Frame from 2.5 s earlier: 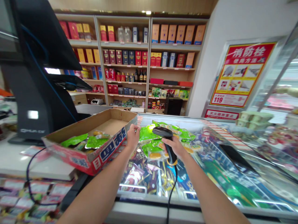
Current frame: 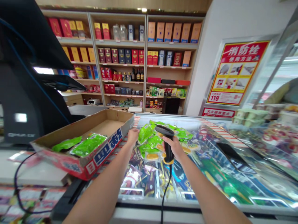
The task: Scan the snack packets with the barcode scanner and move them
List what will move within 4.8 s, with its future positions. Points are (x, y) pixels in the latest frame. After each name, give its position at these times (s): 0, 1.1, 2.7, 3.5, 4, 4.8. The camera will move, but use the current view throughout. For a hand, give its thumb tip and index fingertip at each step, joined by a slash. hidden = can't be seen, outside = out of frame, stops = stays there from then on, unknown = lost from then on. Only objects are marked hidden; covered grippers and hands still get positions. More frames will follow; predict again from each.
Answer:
black barcode scanner: (167, 140) (166, 142) (162, 137) (167, 140) (167, 142) (165, 143)
green snack packet: (146, 133) (147, 133) (87, 145) stops
green snack packet: hidden hidden (149, 141) (149, 140) (145, 133) (145, 133)
left hand: (143, 130)/(140, 132) (143, 127)/(141, 127) (147, 134)/(147, 134) (143, 136)/(143, 138) (135, 130)/(136, 131) (134, 130)/(135, 132)
right hand: (162, 137)/(162, 141) (161, 140)/(162, 146) (157, 134)/(158, 138) (162, 137)/(164, 146) (161, 139)/(163, 146) (159, 141)/(163, 150)

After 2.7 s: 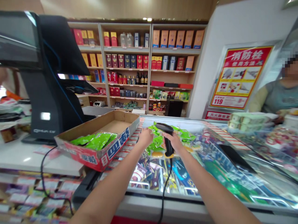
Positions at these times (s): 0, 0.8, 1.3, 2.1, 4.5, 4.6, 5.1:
black barcode scanner: (167, 136) (172, 140) (171, 141) (169, 142) stops
green snack packet: (154, 140) (154, 139) (150, 133) (150, 133) (99, 144) stops
green snack packet: (155, 148) (155, 148) (155, 148) (155, 148) hidden (151, 135) (150, 136)
left hand: (152, 134)/(152, 134) (148, 136)/(148, 137) (141, 130)/(142, 131) (141, 130)/(142, 131) unknown
right hand: (162, 133)/(163, 137) (167, 137)/(169, 145) (166, 138)/(168, 145) (164, 140)/(167, 148) stops

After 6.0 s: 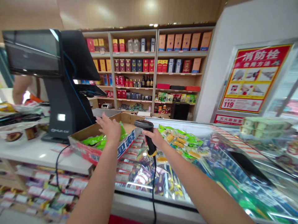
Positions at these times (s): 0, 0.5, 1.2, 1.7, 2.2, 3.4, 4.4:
black barcode scanner: (148, 134) (167, 138) (176, 144) (171, 148) (170, 150) (148, 136) (184, 138)
green snack packet: (121, 132) (119, 138) (119, 138) (119, 138) (119, 138) hidden hidden
small clear packet of yellow snack: hidden hidden (154, 140) (152, 138) (151, 136) (112, 130) hidden
left hand: (115, 120)/(108, 113) (156, 147)/(157, 141) (153, 135)/(155, 139) (151, 134)/(151, 133) (152, 132)/(152, 132) (120, 120)/(117, 115) (170, 143)/(172, 138)
right hand: (142, 132)/(145, 136) (162, 136)/(164, 141) (172, 141)/(173, 147) (167, 147)/(168, 152) (165, 149)/(167, 154) (143, 135)/(146, 141) (179, 135)/(180, 142)

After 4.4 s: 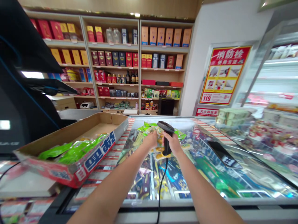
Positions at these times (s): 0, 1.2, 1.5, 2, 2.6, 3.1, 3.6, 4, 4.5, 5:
black barcode scanner: (167, 134) (158, 142) (157, 142) (156, 142) (126, 136) (160, 137) (161, 142) (157, 149) stops
small clear packet of yellow snack: (157, 138) (141, 136) (142, 135) (140, 134) (78, 133) hidden hidden hidden hidden hidden
small clear packet of yellow snack: hidden (143, 154) (143, 154) (143, 154) (147, 152) (149, 150) (140, 142) (137, 136) (136, 135) (135, 134)
left hand: (155, 141)/(157, 135) (142, 133)/(141, 131) (143, 134)/(143, 132) (142, 131)/(142, 129) (96, 121)/(89, 111) (148, 155)/(149, 147) (144, 138)/(143, 140) (136, 132)/(136, 132) stops
right hand: (162, 132)/(163, 139) (153, 140)/(154, 145) (153, 140)/(153, 144) (151, 141)/(152, 145) (120, 135)/(122, 139) (155, 134)/(155, 138) (156, 140)/(156, 144) (151, 148)/(154, 151) (150, 150)/(154, 154) (150, 150)/(152, 154)

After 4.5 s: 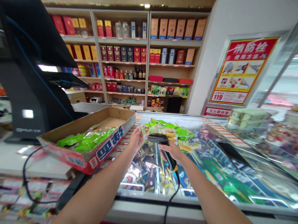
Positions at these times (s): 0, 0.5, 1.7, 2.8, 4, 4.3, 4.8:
black barcode scanner: (164, 147) (163, 147) (161, 134) (168, 137) (152, 134) (128, 131) (159, 136)
small clear packet of yellow snack: hidden hidden hidden (151, 132) (125, 115) (87, 120) hidden
left hand: (142, 127)/(142, 127) (142, 126)/(143, 126) (147, 127)/(144, 123) (153, 133)/(148, 132) (127, 116)/(121, 116) (92, 116)/(85, 111) (144, 126)/(142, 123)
right hand: (158, 146)/(161, 151) (158, 146)/(160, 150) (156, 132)/(157, 138) (163, 134)/(163, 139) (145, 132)/(148, 138) (120, 130)/(125, 136) (153, 133)/(154, 137)

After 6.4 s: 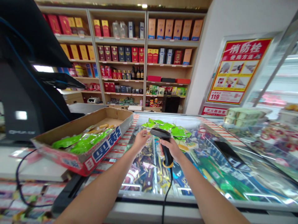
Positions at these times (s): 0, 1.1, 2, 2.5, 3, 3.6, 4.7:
black barcode scanner: (164, 142) (133, 132) (167, 134) (167, 138) (166, 141) (164, 146) (136, 136)
red and blue cardboard box: (88, 138) (88, 138) (102, 137) stops
small clear packet of yellow snack: (148, 135) (103, 114) hidden hidden hidden hidden hidden
small clear packet of yellow snack: hidden hidden (146, 141) (145, 136) (145, 132) (144, 132) hidden
left hand: (152, 136)/(149, 133) (103, 115)/(99, 108) (140, 133)/(142, 132) (147, 138)/(146, 136) (149, 132)/(145, 130) (147, 130)/(143, 128) (93, 113)/(80, 104)
right hand: (159, 140)/(160, 145) (127, 130)/(129, 135) (163, 131)/(163, 134) (164, 136)/(163, 140) (161, 139)/(161, 142) (159, 144)/(161, 148) (129, 133)/(131, 136)

